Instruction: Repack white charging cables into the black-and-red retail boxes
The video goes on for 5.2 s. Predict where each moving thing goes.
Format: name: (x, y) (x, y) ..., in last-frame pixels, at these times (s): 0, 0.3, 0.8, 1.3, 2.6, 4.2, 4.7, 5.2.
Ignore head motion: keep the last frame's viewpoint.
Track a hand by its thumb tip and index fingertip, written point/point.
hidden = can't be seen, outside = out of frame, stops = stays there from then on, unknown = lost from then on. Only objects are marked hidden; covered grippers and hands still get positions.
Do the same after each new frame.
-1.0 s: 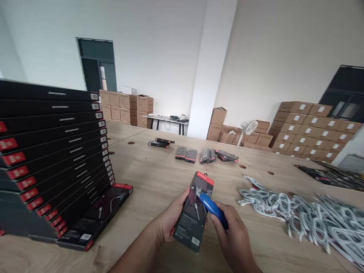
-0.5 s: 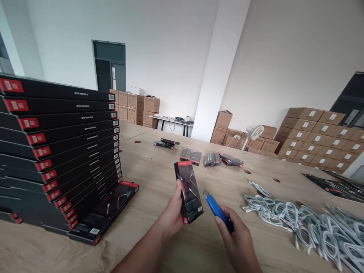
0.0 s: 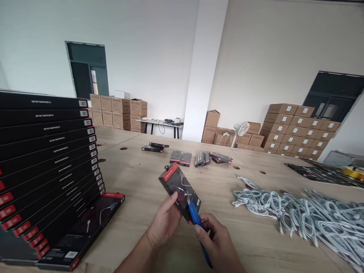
black-and-red retail box: (180, 191) (185, 195) (196, 202) (208, 209) (210, 233) hidden (195, 194) (183, 209)
blue utility knife: (197, 224) (200, 219) (223, 200) (242, 220) stops
left hand: (179, 190)/(185, 191) (191, 195)/(193, 195) unknown
right hand: (196, 226)/(193, 226) (197, 215)/(198, 218) (222, 207)/(228, 200) (215, 200)/(218, 220) (261, 188)/(260, 208) unknown

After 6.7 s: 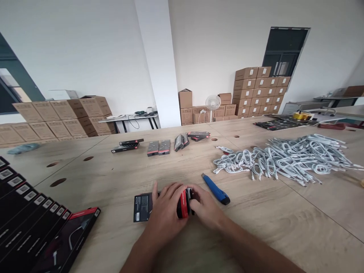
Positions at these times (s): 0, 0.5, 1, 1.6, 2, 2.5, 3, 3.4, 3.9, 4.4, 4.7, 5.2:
black-and-red retail box: (162, 206) (154, 208) (146, 207) (144, 217) (141, 217) (149, 209) (167, 206) (168, 211) (176, 208) (187, 209) (187, 214) (187, 216)
coiled white charging cable: hidden hidden (185, 189) (186, 198) (224, 164) (224, 170) stops
black plastic inner tray: hidden hidden (190, 186) (190, 195) (187, 189) (181, 192) (188, 201) (185, 206) hidden hidden hidden hidden
left hand: (182, 211)/(189, 189) (178, 204)/(183, 184) (170, 202)/(175, 179) (171, 212)/(178, 187) (168, 206)/(172, 183) (172, 205)/(174, 177) (182, 214)/(189, 184) (187, 210)/(182, 192) (166, 195)/(164, 183) (170, 199)/(175, 195) (170, 207)/(173, 195) (168, 212)/(181, 206)
right hand: (190, 203)/(183, 192) (191, 197)/(181, 195) (200, 179)/(202, 180) (198, 189)/(196, 192) (219, 163)/(221, 159) (195, 183)/(187, 182) (192, 194)/(189, 195) (193, 188)/(193, 190) (188, 204)/(189, 183) (198, 196)/(194, 192) (198, 203)/(197, 197) (197, 205)/(191, 205)

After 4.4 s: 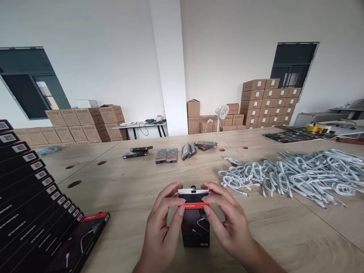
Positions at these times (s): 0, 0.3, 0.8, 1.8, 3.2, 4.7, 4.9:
black-and-red retail box: (195, 220) (195, 225) (195, 227) (77, 248) (67, 250) stops
black-and-red retail box: (161, 156) (161, 156) (161, 156) (161, 156) (163, 154) (149, 192) (163, 208)
blue utility knife: (225, 201) (225, 201) (225, 201) (214, 195) (212, 197) (210, 202) (210, 203)
left hand: (180, 208)/(185, 205) (181, 216)/(184, 204) (178, 221)/(192, 216) (95, 240)/(93, 213) (174, 164)/(172, 158) (134, 169)/(132, 161) (153, 188)/(148, 176)
right hand: (208, 208)/(204, 203) (208, 215)/(208, 208) (208, 216)/(202, 216) (212, 198)/(208, 199) (214, 200)/(207, 196) (211, 200)/(205, 196) (211, 200)/(205, 197)

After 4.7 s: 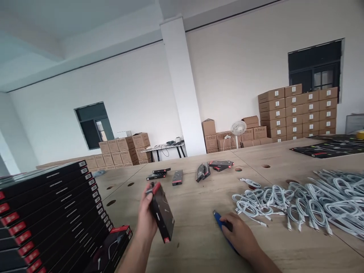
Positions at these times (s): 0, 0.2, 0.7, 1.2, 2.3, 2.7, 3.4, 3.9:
black-and-red retail box: (162, 212) (170, 228) (164, 221) (161, 225) (164, 226) (179, 244) (163, 219) (169, 222)
blue utility knife: (225, 229) (224, 230) (222, 223) (198, 247) (197, 245) (209, 224) (205, 230) (204, 237)
left hand: (153, 191)/(153, 184) (167, 208)/(165, 197) (167, 211)/(181, 211) (166, 211)/(185, 219) (168, 211)/(188, 221) (187, 217)/(205, 243) (178, 222)/(182, 211) (190, 233)/(185, 206)
right hand: (225, 226)/(219, 221) (226, 226)/(220, 222) (222, 229)/(220, 219) (204, 253)/(192, 236) (203, 249)/(193, 234) (211, 232)/(205, 216) (205, 238)/(201, 223) (203, 241)/(201, 232)

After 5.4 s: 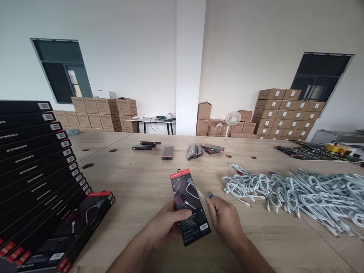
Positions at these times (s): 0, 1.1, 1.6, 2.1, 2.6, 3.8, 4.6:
black-and-red retail box: (190, 207) (190, 249) (187, 255) (195, 237) (200, 228) hidden (164, 202)
clear plastic wrap: hidden hidden (197, 231) (223, 215) hidden outside hidden
left hand: (193, 211)/(196, 206) (175, 266)/(194, 255) (180, 272)/(196, 260) (189, 266)/(204, 237) (195, 215)/(203, 202) unknown
right hand: (206, 199)/(209, 214) (221, 195)/(219, 194) (203, 234)/(199, 230) (209, 203)/(215, 216) (201, 204)/(203, 220) outside (285, 220)/(280, 219)

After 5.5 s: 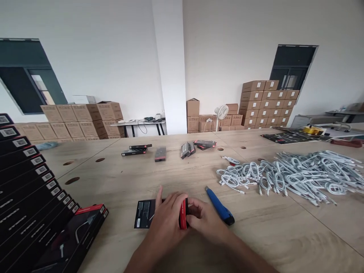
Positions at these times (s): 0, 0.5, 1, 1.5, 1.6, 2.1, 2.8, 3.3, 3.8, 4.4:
black-and-red retail box: (161, 214) (165, 212) (161, 212) (155, 213) (157, 212) (147, 221) (146, 225) (159, 217) (172, 214) (184, 212)
coiled white charging cable: hidden hidden hidden hidden hidden (189, 205) (227, 181) (235, 185) stops
black plastic inner tray: hidden hidden hidden hidden (185, 202) (193, 200) (192, 196) (187, 205) (187, 207) hidden
left hand: (186, 220)/(191, 201) (187, 222)/(197, 202) (182, 215)/(191, 198) (179, 208)/(185, 191) (179, 208)/(184, 189) (175, 216)/(181, 193) (179, 217)/(177, 190) (186, 219)/(183, 183) (192, 217)/(188, 200) (182, 202)/(171, 187)
right hand: (186, 220)/(178, 210) (190, 217)/(184, 205) (191, 209)/(188, 195) (187, 208)/(178, 205) (188, 201)/(186, 203) (201, 200)/(198, 197) (216, 180)/(213, 174) (193, 199)/(188, 195) (198, 195)/(197, 199) (194, 211)/(194, 193)

